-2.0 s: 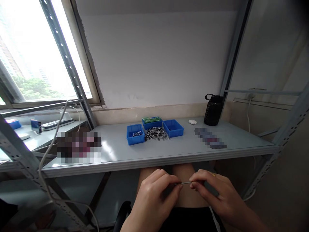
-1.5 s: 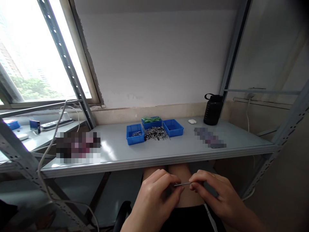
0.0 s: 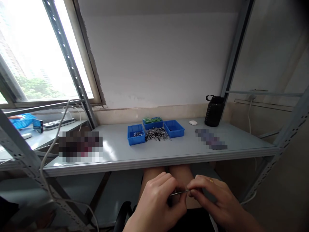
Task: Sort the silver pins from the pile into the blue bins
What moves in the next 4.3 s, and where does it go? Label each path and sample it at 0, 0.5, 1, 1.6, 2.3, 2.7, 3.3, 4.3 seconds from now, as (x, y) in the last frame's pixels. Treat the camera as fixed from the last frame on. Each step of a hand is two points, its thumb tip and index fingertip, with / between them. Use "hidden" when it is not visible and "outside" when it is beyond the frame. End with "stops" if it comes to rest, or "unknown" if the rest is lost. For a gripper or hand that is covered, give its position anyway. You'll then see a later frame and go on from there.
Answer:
silver pin: (180, 192) (179, 190) (179, 189) (178, 191) (178, 191) (178, 192) (179, 195) (183, 201)
left hand: (179, 193)/(183, 199) (177, 191)/(182, 195) (178, 192)/(184, 194) (179, 191)/(184, 195) (181, 191)/(185, 193) (181, 192)/(185, 195) (185, 194)/(192, 196) (184, 199)/(193, 202)
right hand: (193, 192)/(188, 193) (194, 190)/(190, 192) (194, 193)/(190, 194) (194, 194)/(190, 195) (193, 194)/(189, 195) (192, 194)/(188, 194) (185, 199)/(183, 202) (183, 207)/(178, 211)

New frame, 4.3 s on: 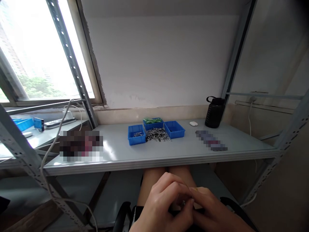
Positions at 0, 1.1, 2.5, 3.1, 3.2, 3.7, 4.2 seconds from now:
silver pin: (183, 202) (190, 181) (190, 179) (187, 177) (189, 177) (186, 175) (184, 176)
left hand: (185, 200)/(193, 202) (176, 186)/(180, 189) (179, 183)/(181, 188) (176, 181)/(178, 187) (177, 182)/(179, 188) (176, 180)/(178, 186) (175, 179)/(178, 185)
right hand: (183, 208)/(178, 212) (196, 182)/(191, 182) (199, 178)/(196, 176) (200, 181)/(193, 170) (200, 182)/(192, 169) (199, 184)/(191, 167) (196, 188)/(188, 169)

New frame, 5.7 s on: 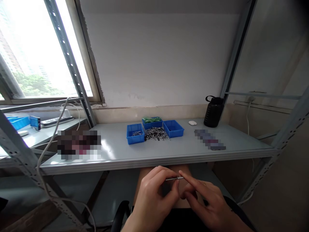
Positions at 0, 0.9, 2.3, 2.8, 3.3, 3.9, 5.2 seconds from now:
silver pin: (174, 179) (171, 161) (163, 140) stops
left hand: (175, 182)/(180, 184) (171, 172)/(172, 166) (164, 142)/(162, 140) (165, 143)/(163, 143) (165, 141)/(164, 144) (165, 142)/(164, 142) (164, 140)/(163, 140)
right hand: (189, 193)/(179, 172) (178, 158)/(174, 157) (164, 142)/(164, 139) (164, 141)/(163, 141) (163, 142)/(162, 141) stops

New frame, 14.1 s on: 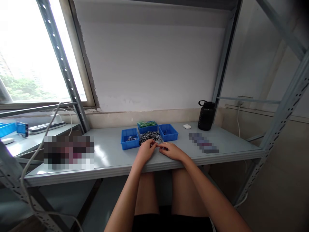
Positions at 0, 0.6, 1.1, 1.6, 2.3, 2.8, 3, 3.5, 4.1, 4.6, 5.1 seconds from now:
right hand: (160, 150)/(155, 148) (161, 149)/(155, 142) stops

